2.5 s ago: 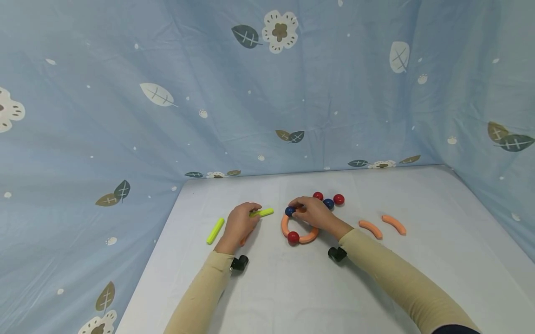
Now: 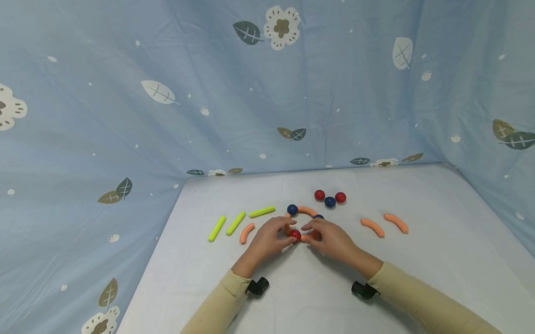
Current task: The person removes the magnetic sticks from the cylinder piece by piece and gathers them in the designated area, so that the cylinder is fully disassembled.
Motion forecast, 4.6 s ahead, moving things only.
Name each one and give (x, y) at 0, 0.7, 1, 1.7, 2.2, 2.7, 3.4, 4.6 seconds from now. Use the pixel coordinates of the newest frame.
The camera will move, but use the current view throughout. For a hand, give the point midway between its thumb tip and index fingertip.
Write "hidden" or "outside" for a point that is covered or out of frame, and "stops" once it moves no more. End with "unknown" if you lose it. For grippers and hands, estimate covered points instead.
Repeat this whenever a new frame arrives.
red magnetic ball: (295, 236) (296, 240) (297, 241) (295, 243) (299, 245) stops
blue magnetic ball: (293, 210) (291, 214) (291, 215) (288, 216) (286, 219) stops
curved orange magnetic stick: (287, 219) (287, 222) (286, 223) (284, 225) (285, 228) (285, 229) (287, 237) (287, 237)
curved orange magnetic stick: (307, 238) (308, 241) (308, 242) (313, 238) (317, 230) (318, 229) (319, 223) (319, 223)
left hand: (295, 233) (298, 243) (298, 244) (297, 246) (299, 248) (299, 247) (285, 229) (288, 227)
right hand: (303, 238) (303, 246) (302, 246) (308, 243) (312, 238) (312, 236) (305, 243) (296, 252)

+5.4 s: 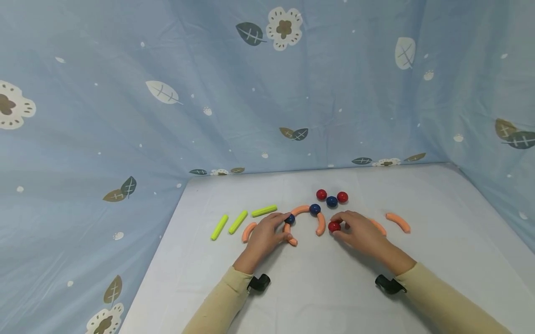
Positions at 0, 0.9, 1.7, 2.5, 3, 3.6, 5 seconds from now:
red magnetic ball: (334, 226) (344, 207) stops
blue magnetic ball: (290, 219) (290, 219) (289, 219) (289, 229) (291, 235) stops
curved orange magnetic stick: (288, 236) (288, 235) (288, 234) (296, 247) (301, 251) (302, 252) (326, 247)
curved orange magnetic stick: (300, 210) (300, 210) (300, 210) (295, 215) (295, 220) stops
right hand: (332, 231) (345, 209) (347, 209) (331, 224) (314, 240) (301, 256) (324, 248)

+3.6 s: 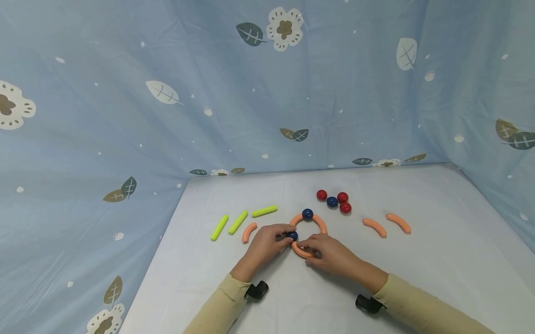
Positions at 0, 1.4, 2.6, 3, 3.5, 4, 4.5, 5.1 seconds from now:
blue magnetic ball: (293, 237) (293, 237) (292, 237) (293, 239) (295, 246) stops
curved orange magnetic stick: (302, 252) (326, 248) (360, 233) stops
curved orange magnetic stick: (295, 220) (295, 220) (295, 220) (295, 222) (292, 229) (291, 233) stops
left hand: (293, 236) (293, 237) (293, 237) (293, 239) (295, 248) (291, 234) (297, 222) (299, 223)
right hand: (301, 256) (324, 249) (361, 235) (359, 234) (340, 234) (328, 234) (316, 229) (311, 227)

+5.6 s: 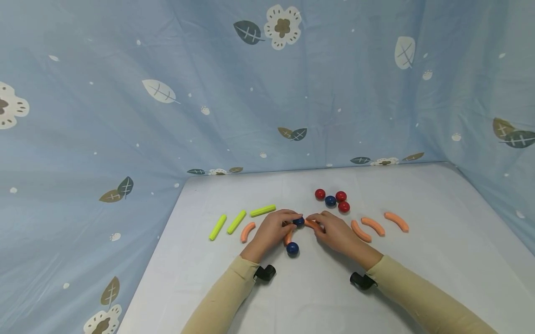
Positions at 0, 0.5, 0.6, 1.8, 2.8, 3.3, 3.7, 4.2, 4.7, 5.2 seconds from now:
curved orange magnetic stick: (313, 225) (317, 226) (320, 227) (393, 232) (399, 236) stops
left hand: (298, 223) (297, 222) (297, 222) (297, 223) (297, 222) (293, 222) (286, 228) (289, 243) stops
right hand: (310, 227) (315, 229) (318, 230) (390, 231) (395, 236) (367, 234) (340, 234) (320, 232) (299, 224) (297, 222)

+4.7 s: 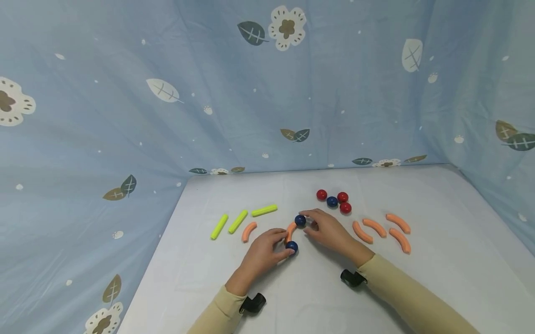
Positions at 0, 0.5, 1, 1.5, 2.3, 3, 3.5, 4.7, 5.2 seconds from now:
blue magnetic ball: (292, 248) (290, 246) (291, 246) (291, 245) (291, 245) (291, 245) (300, 246) (297, 248) (290, 236)
blue magnetic ball: (300, 221) (303, 221) (304, 219) (317, 213) (326, 213) stops
curved orange magnetic stick: (290, 232) (291, 230) (293, 229) (293, 228) (293, 228) (293, 228) (299, 230) (298, 235) (304, 235)
right hand: (301, 224) (299, 223) (302, 221) (314, 215) (325, 213) (325, 214) (322, 218) (297, 236) (302, 238)

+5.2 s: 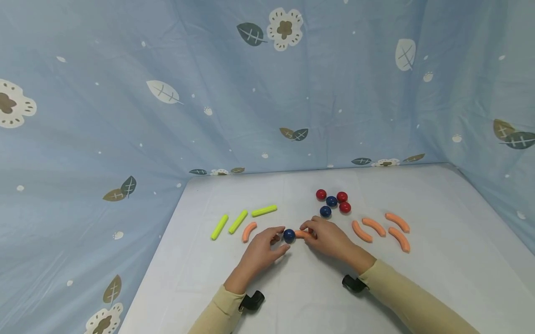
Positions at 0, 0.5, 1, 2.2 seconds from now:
curved orange magnetic stick: (303, 235) (304, 235) (309, 236) (337, 235)
right hand: (302, 237) (299, 237) (306, 239) (333, 237)

